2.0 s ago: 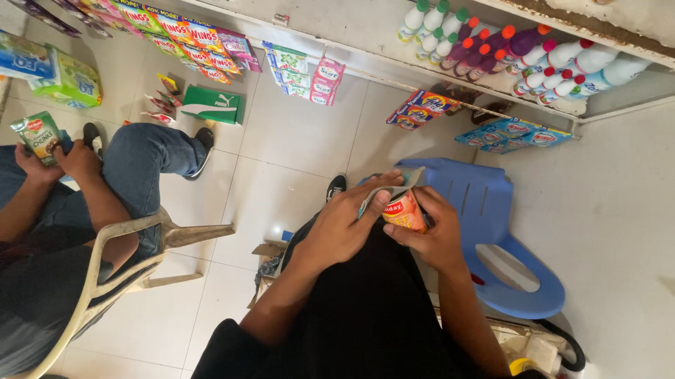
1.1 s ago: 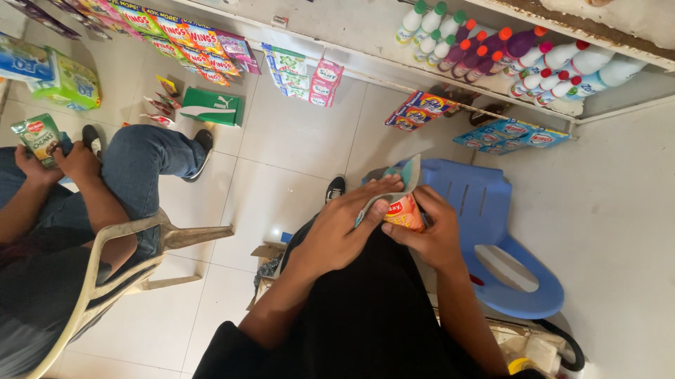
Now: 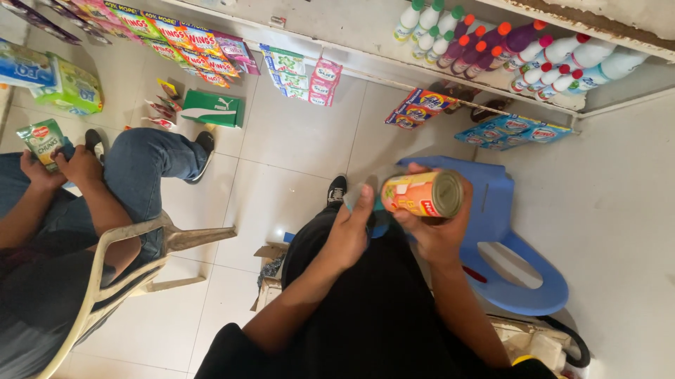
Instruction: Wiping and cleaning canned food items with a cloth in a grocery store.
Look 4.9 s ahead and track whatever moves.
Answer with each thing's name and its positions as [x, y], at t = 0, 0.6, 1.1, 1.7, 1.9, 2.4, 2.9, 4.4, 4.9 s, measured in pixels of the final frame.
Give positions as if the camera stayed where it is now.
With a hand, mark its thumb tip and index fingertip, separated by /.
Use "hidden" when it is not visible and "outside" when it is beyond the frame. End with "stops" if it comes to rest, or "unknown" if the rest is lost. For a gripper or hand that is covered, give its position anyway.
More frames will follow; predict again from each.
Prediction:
orange and yellow Holiday food can: [421, 195] [425, 189] [433, 188] [438, 194] [446, 185] [435, 187] [422, 189] [410, 188] [410, 177]
grey and teal cloth: [367, 205] [367, 191] [378, 193] [381, 198] [388, 198] [371, 194] [374, 182] [379, 182] [386, 186]
left hand: [372, 187]/[389, 188] [362, 191]/[376, 177] [388, 195]/[403, 195] [392, 199]/[410, 195] [387, 207]/[401, 203] [367, 200]/[387, 190] [375, 191]/[387, 162] [385, 195]/[396, 156] [396, 203]/[399, 155]
right hand: [393, 213]/[441, 171] [395, 201]/[451, 171] [402, 200]/[453, 169] [406, 212]/[459, 171] [416, 197]/[471, 169] [406, 203]/[459, 168] [390, 206]/[443, 168] [394, 209]/[417, 172] [396, 195]/[425, 156]

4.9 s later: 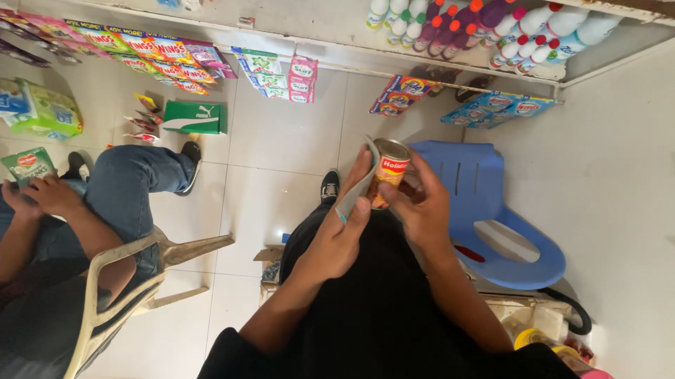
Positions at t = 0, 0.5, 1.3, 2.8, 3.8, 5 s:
orange and yellow Holiday food can: [388, 172] [385, 173] [372, 185] [383, 178] stops
grey and teal cloth: [360, 183] [357, 182] [345, 177] [348, 178] [352, 172] [351, 172]
left hand: [369, 199]/[372, 152] [372, 190]/[365, 141] [368, 172]/[369, 152] [360, 175]/[371, 156] [359, 180]/[363, 146] [366, 176]/[368, 151]
right hand: [376, 191]/[401, 150] [361, 205]/[411, 149] [355, 216]/[378, 167] [371, 198]/[389, 161] [364, 205]/[390, 162] [362, 206]/[395, 148]

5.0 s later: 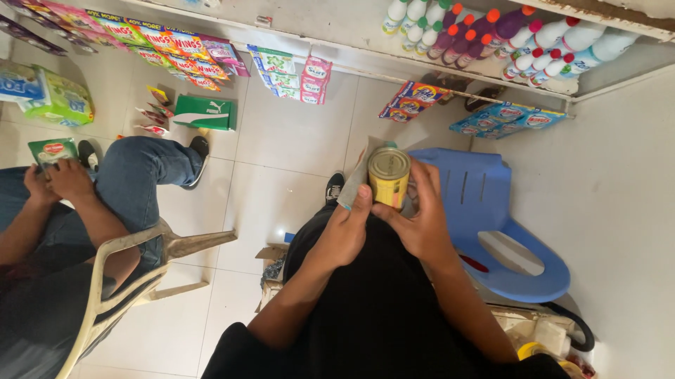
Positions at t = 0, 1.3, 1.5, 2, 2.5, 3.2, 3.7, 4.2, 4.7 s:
orange and yellow Holiday food can: [388, 178] [395, 182] [391, 182] [394, 183] [380, 193] [397, 195] [404, 189] stops
left hand: [373, 180]/[375, 155] [375, 185]/[384, 169] [376, 185]/[383, 173] [380, 179]/[387, 178] [371, 179]/[377, 176] [363, 181]/[373, 174] [374, 194]/[378, 174] [367, 190]/[380, 171] [355, 188]/[368, 155]
right hand: [367, 208]/[401, 152] [373, 207]/[404, 161] [379, 205]/[408, 159] [373, 207]/[406, 159] [362, 218]/[383, 170] [377, 215]/[419, 176] [382, 208]/[429, 169] [384, 211]/[441, 172] [377, 206]/[431, 173]

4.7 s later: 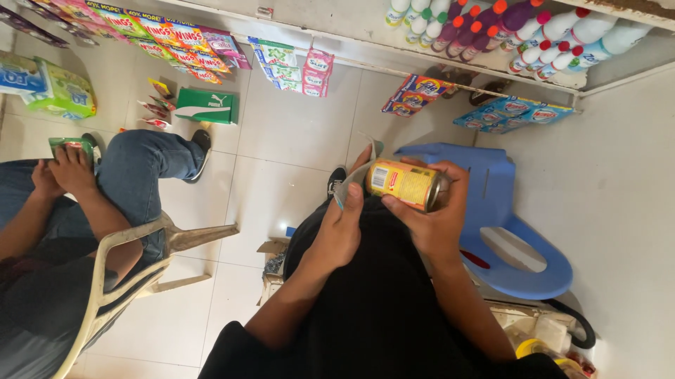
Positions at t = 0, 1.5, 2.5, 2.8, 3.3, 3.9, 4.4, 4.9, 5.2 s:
orange and yellow Holiday food can: [405, 185] [402, 182] [397, 185] [394, 187] [393, 189] [398, 185] [380, 199] [391, 196] [397, 192]
grey and teal cloth: [356, 176] [367, 182] [360, 179] [358, 180] [354, 181] [360, 178] [366, 165] [359, 175] [355, 177]
left hand: [357, 183]/[371, 149] [387, 188]/[402, 198] [373, 186]/[383, 174] [371, 193]/[378, 182] [364, 176]/[372, 188] [377, 168]/[376, 180] [357, 162]/[371, 173] [380, 196]/[389, 198] [361, 182]/[377, 194]
right hand: [379, 201]/[435, 169] [378, 200]/[421, 154] [378, 202]/[418, 157] [376, 205]/[415, 160] [374, 207]/[410, 162] [378, 202]/[415, 158] [363, 224]/[392, 169] [374, 213]/[403, 163] [379, 210]/[411, 161]

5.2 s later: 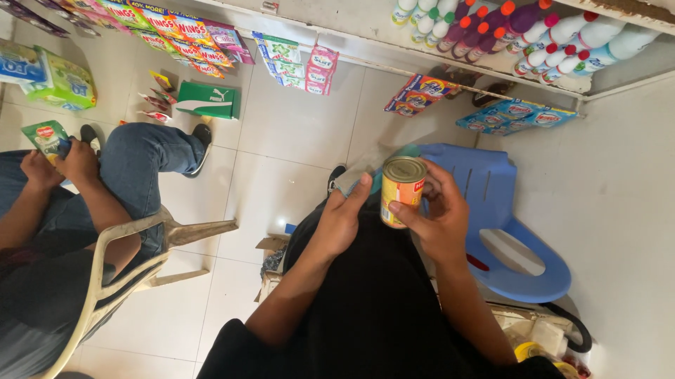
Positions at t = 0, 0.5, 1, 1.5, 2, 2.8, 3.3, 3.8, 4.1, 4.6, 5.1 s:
orange and yellow Holiday food can: [402, 191] [389, 196] [408, 195] [408, 197] [405, 197] [406, 186] [405, 185] [396, 187] [397, 188] [399, 187] [405, 182]
grey and teal cloth: [361, 175] [364, 163] [378, 173] [375, 172] [371, 171] [364, 175] [361, 176] [362, 167] [361, 165] [362, 174] [363, 177]
left hand: [367, 180]/[382, 193] [373, 169]/[387, 173] [383, 185]/[396, 198] [376, 186]/[388, 192] [372, 182]/[388, 191] [375, 183]/[381, 217] [376, 183]/[374, 223] [361, 173]/[369, 213] [364, 175]/[363, 217] [370, 173]/[370, 217] [384, 175]/[383, 219]
right hand: [383, 209]/[418, 160] [378, 214]/[401, 165] [390, 207]/[405, 168] [392, 210]/[408, 171] [391, 208]/[407, 170] [401, 196]/[419, 160] [397, 196]/[418, 158] [388, 201]/[410, 162] [389, 202]/[412, 164] [392, 201]/[415, 163] [397, 192]/[420, 156]

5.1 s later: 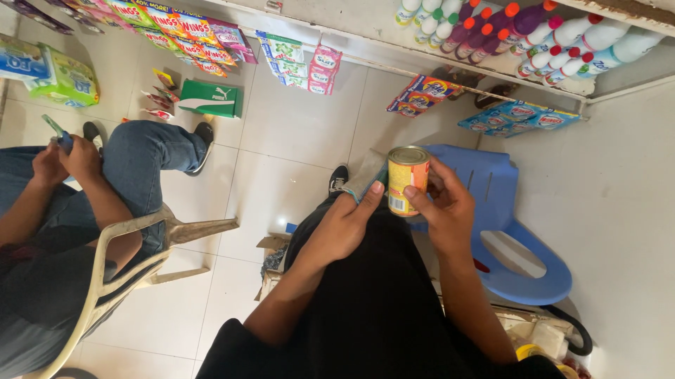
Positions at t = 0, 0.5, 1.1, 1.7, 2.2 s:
left hand: [387, 173]/[385, 218] [368, 179]/[370, 216] [372, 174]/[376, 213] [365, 181]/[372, 214] [378, 189]/[383, 225]
right hand: [400, 191]/[422, 155] [387, 187]/[414, 153] [381, 197]/[403, 163] [384, 198]/[402, 166] [390, 195]/[404, 161]

